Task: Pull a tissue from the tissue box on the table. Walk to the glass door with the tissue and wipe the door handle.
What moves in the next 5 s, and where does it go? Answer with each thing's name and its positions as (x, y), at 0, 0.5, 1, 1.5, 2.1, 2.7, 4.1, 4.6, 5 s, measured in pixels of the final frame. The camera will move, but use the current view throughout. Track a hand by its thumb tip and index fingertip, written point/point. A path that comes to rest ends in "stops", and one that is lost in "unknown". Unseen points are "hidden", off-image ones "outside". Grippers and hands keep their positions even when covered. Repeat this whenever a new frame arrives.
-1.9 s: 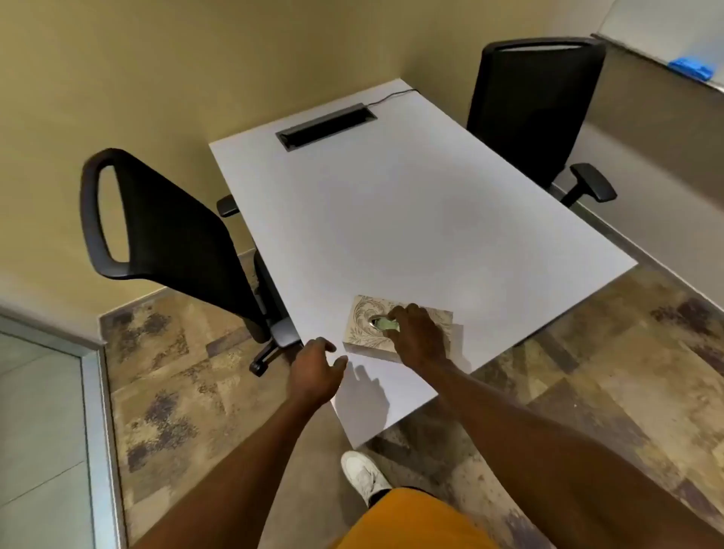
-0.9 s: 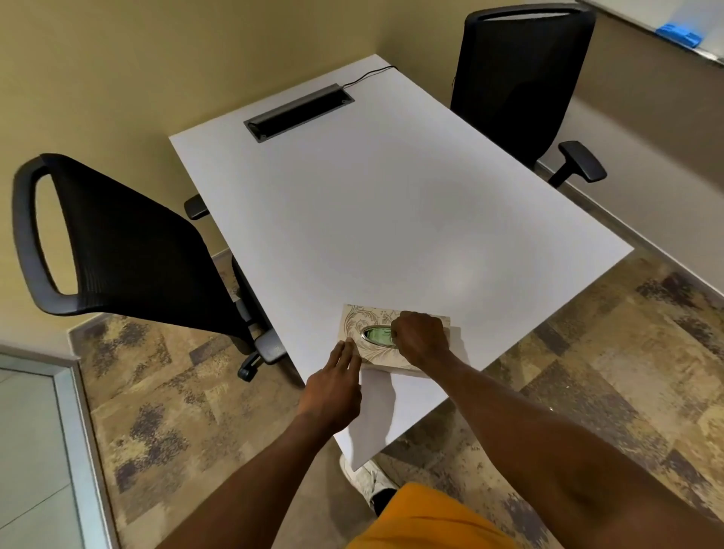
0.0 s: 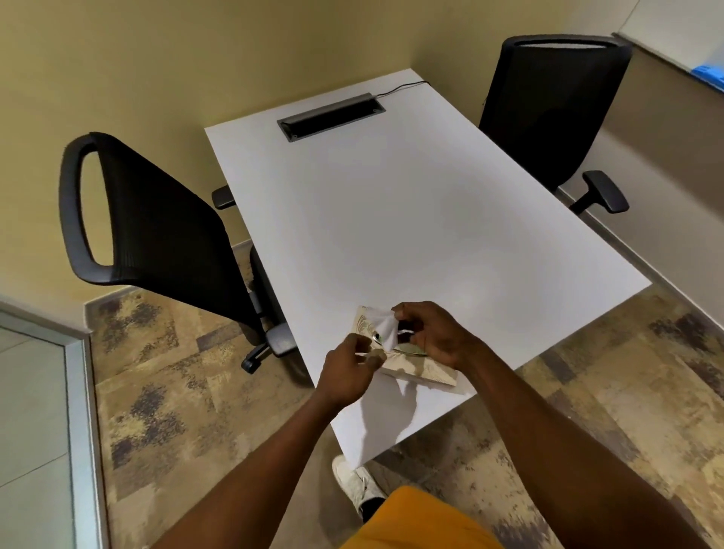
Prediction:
white tissue: (385, 328) (271, 369) (96, 540) outside outside hidden hidden hidden hidden
left hand: (378, 354)/(370, 344) (248, 363)/(261, 360) outside outside outside unknown
right hand: (395, 316)/(393, 322) (281, 359)/(271, 363) (75, 518)/(88, 536) outside outside unknown

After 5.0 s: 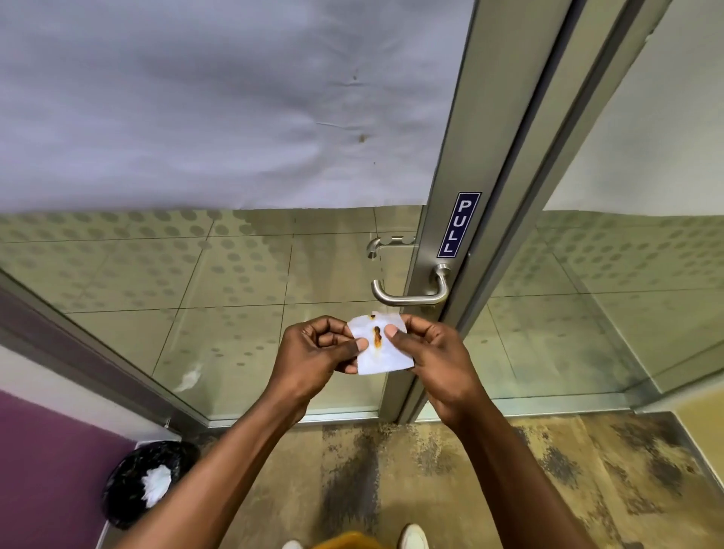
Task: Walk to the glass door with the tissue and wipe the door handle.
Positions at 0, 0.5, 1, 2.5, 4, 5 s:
white tissue: (379, 343) (391, 361) (399, 370) (432, 333) (418, 302) (402, 302)
left hand: (361, 346)/(354, 342) (351, 344)/(376, 347) (381, 357)/(381, 356) (396, 333)/(388, 327) (365, 187)/(320, 113) (368, 192)/(326, 115)
right hand: (390, 327)/(381, 317) (416, 351)/(399, 344) (411, 358)/(420, 334) (435, 340)/(439, 332) (425, 310)/(430, 300) (418, 308)/(417, 305)

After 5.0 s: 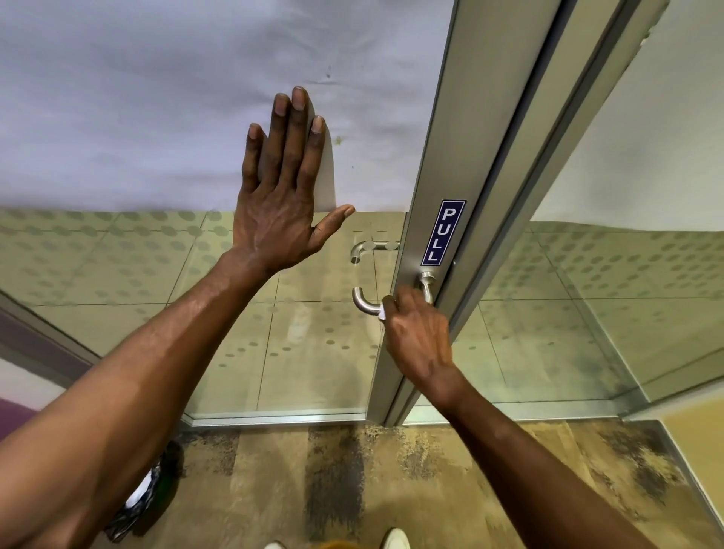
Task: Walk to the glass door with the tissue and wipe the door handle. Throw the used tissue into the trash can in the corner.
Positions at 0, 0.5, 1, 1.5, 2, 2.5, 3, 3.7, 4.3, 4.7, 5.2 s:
white tissue: (382, 311) (427, 300) (414, 302) (362, 304) (362, 292) (375, 301) (419, 301) (408, 317) (317, 311) (205, 360) (133, 433)
left hand: (346, 197)/(298, 115) (346, 195)/(293, 111) (345, 194)/(295, 112) (347, 200)/(303, 117) (347, 200)/(303, 118) (346, 200)/(303, 119) (346, 200)/(304, 118) (328, 218)/(303, 129) (279, 262)/(269, 178) (174, 343)/(189, 359) (132, 431)/(130, 435)
right hand: (399, 318)/(398, 315) (427, 316)/(435, 283) (426, 303)/(414, 305) (357, 315)/(353, 310) (352, 312)/(351, 294) (375, 321)/(367, 309) (424, 314)/(421, 306) (424, 333)/(413, 296) (320, 314)/(320, 297) (216, 359)/(203, 352) (142, 421)/(129, 410)

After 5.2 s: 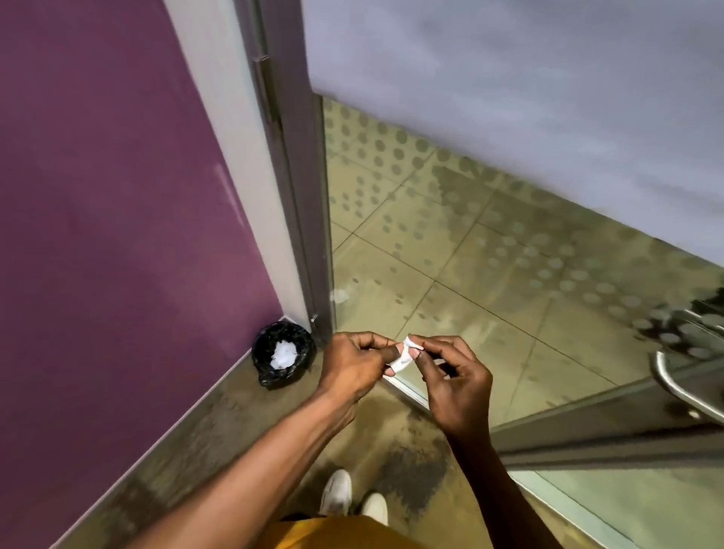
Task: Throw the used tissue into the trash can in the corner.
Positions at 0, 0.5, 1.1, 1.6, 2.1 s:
white tissue: (404, 354) (345, 383) (297, 378) (274, 352) (272, 344)
left hand: (399, 350)/(398, 353) (348, 386)/(343, 380) (272, 401)/(273, 401) (228, 379)/(227, 387) (243, 382)/(240, 388)
right hand: (417, 350)/(416, 337) (355, 380)/(348, 367) (298, 374)/(300, 373) (272, 348)/(278, 348) (280, 342)/(279, 339)

